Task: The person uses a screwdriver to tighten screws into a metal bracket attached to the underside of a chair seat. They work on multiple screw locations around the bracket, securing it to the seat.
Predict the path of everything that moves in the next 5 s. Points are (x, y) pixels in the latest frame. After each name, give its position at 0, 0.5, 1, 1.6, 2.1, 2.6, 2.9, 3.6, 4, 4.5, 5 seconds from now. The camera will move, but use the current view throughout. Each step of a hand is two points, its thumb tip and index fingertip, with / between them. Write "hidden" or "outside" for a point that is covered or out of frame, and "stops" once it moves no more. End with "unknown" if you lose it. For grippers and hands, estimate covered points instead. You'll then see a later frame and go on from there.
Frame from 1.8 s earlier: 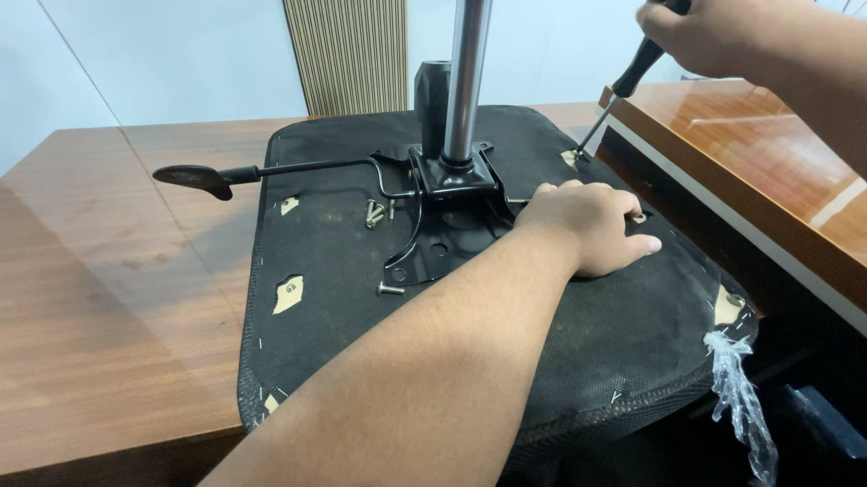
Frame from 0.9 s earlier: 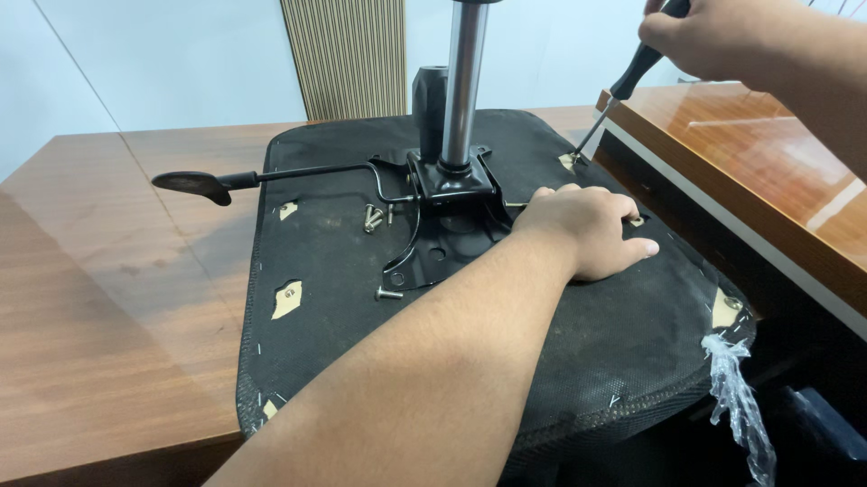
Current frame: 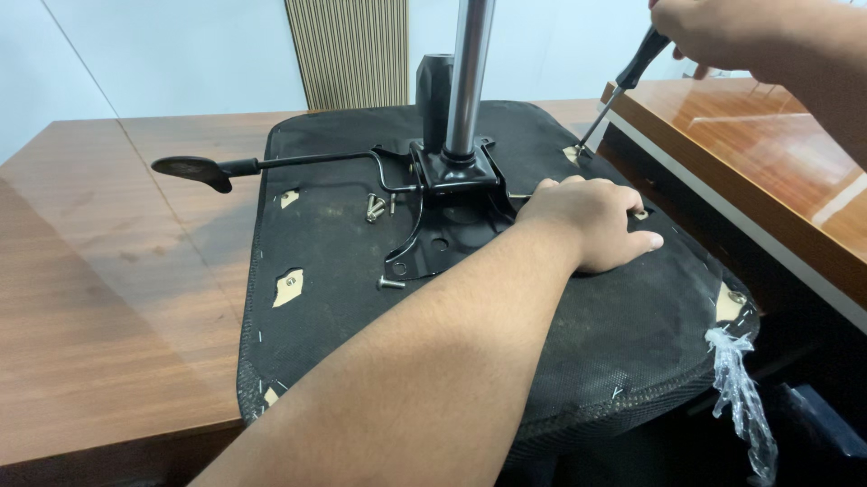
right hand: (677, 13)/(693, 40) (663, 1)/(680, 36) outside/(676, 30) (673, 22)/(695, 47) (657, 10)/(671, 38) (657, 2)/(676, 49) (667, 21)/(687, 45) outside/(688, 45) (668, 13)/(692, 40) (676, 24)/(696, 57) (680, 18)/(701, 51)

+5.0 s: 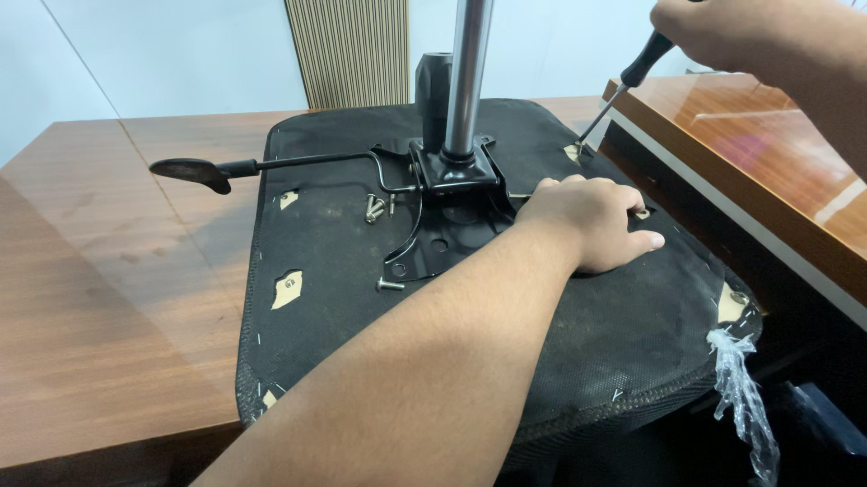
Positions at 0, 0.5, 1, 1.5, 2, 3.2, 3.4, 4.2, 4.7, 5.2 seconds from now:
black-handled screwdriver: (634, 74) (667, 78) (698, 117) (701, 109) (699, 118) (705, 111) (705, 111) (704, 112) (701, 107) (697, 114)
silver screw: (578, 146) (580, 180) stops
left hand: (658, 244)/(633, 215) (658, 242)/(635, 213) (638, 214)/(620, 203) (577, 159)/(580, 154) (560, 152)/(575, 148) (559, 139)/(561, 132) (557, 123)/(560, 121) (569, 143)/(570, 153) (544, 145)/(551, 136) (484, 116)/(485, 99)
right hand: (681, 12)/(702, 46) (734, 31)/(734, 47) (770, 88)/(764, 103) (766, 83)/(778, 90) (764, 92)/(775, 101) (772, 87)/(769, 95) (770, 86)/(759, 105) (769, 86)/(762, 107) (767, 85)/(760, 110) (760, 86)/(753, 110)

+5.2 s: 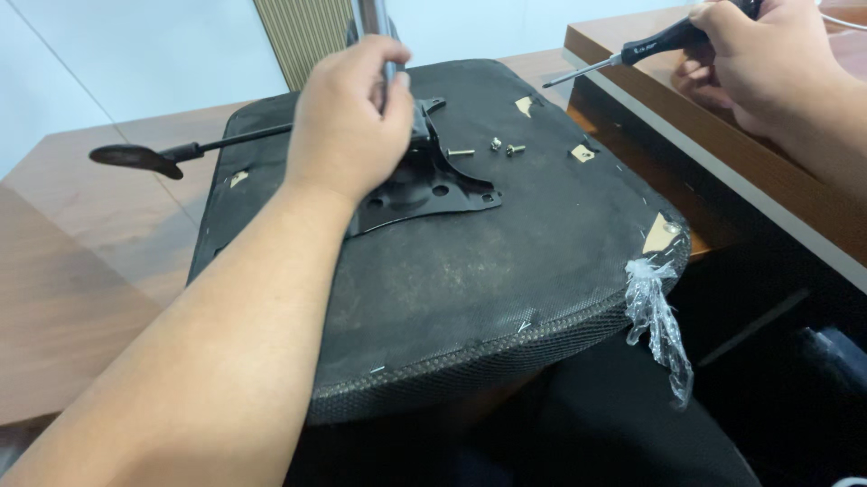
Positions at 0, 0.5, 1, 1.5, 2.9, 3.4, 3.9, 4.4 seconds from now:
black-handled screwdriver: (638, 50) (615, 31) (542, 121) (556, 89) (568, 82) (566, 74) (576, 78) (581, 89)
silver screw: hidden (324, 236) (324, 236) (324, 236) (325, 247) (321, 244) (304, 197) (312, 193)
left hand: (399, 76)/(399, 59) (322, 87)/(328, 113) (275, 86)/(294, 125) (307, 199)/(300, 212) (327, 237)/(313, 245) (333, 264)/(315, 250) (319, 208)/(328, 183) (327, 197)/(328, 207)
right hand: (696, 10)/(693, 37) outside/(661, 32) (597, 88)/(584, 111) (622, 53)/(625, 80) (626, 38)/(625, 68) (641, 30)/(655, 74) (640, 36)/(652, 80) (640, 37)/(656, 84)

